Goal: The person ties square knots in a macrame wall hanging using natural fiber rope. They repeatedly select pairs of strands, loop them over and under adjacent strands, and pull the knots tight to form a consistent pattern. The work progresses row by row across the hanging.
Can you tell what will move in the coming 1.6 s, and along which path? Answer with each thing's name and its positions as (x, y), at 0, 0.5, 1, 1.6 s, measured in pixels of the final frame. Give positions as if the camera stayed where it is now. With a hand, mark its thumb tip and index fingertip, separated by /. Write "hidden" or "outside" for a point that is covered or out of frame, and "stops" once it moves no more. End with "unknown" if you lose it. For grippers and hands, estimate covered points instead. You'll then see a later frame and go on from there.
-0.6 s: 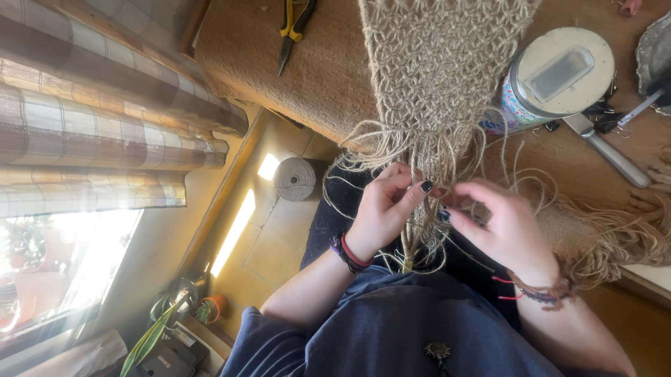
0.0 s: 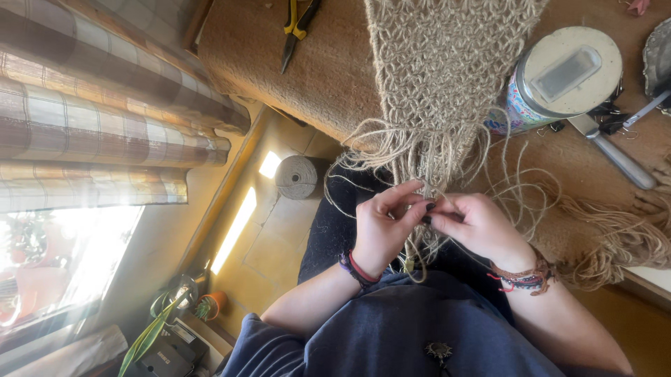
natural fiber rope strand: (436, 197) (464, 135) (471, 132) (453, 184)
natural fiber rope strand: (421, 191) (423, 180) (412, 164) (398, 186)
left hand: (428, 205)/(420, 184) (417, 192)/(382, 145) (393, 185)/(370, 136) (393, 213)/(391, 206)
right hand: (426, 214)/(422, 216) (529, 129)/(539, 140) (545, 124)/(563, 148) (447, 197)/(448, 199)

